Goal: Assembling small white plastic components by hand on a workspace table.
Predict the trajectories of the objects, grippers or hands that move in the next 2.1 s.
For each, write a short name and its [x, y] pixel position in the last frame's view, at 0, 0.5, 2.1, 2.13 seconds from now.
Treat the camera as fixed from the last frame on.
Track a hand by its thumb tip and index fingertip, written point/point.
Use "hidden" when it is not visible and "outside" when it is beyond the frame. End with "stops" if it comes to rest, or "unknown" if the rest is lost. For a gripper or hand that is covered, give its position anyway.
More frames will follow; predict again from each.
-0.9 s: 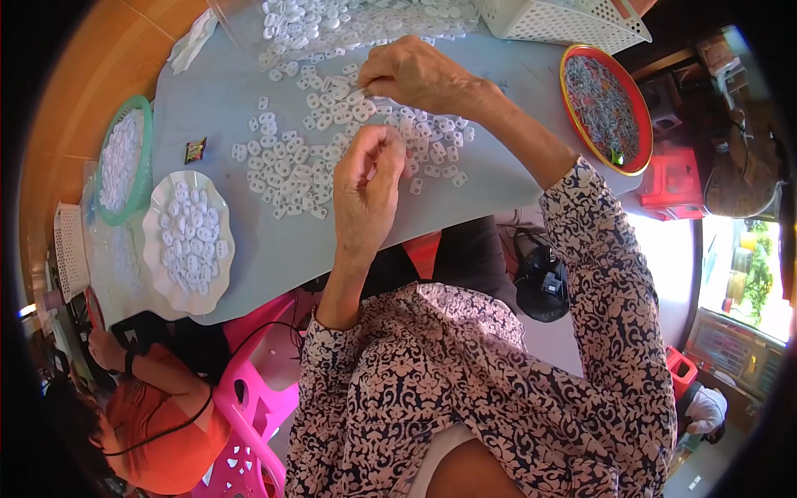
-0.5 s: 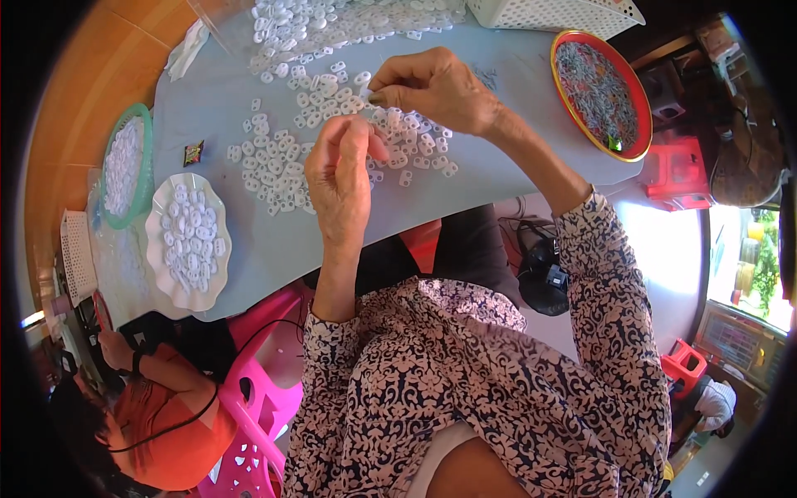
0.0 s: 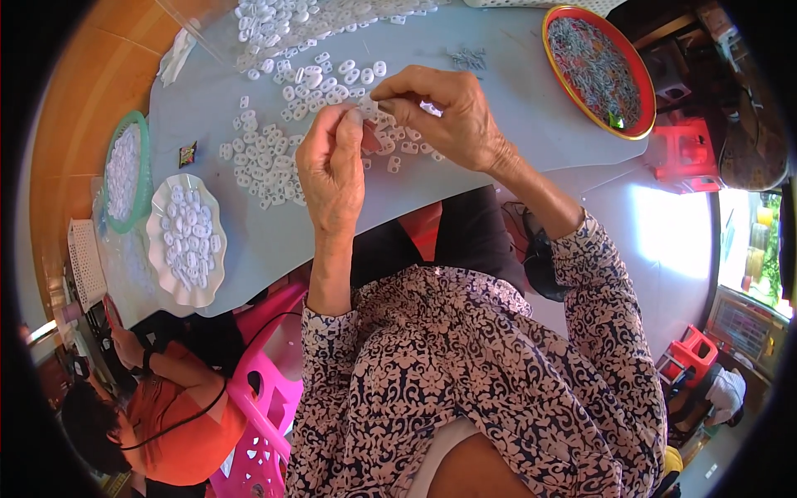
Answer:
small white plastic piece with holes: [366, 111] [369, 124] [382, 130] [382, 130]
left hand: [355, 110]/[365, 117] [368, 125]/[374, 121] [375, 128]/[383, 134] [375, 128]/[383, 133]
right hand: [389, 105]/[378, 95] [381, 115]/[376, 111] [397, 109]/[389, 103] [397, 107]/[389, 100]

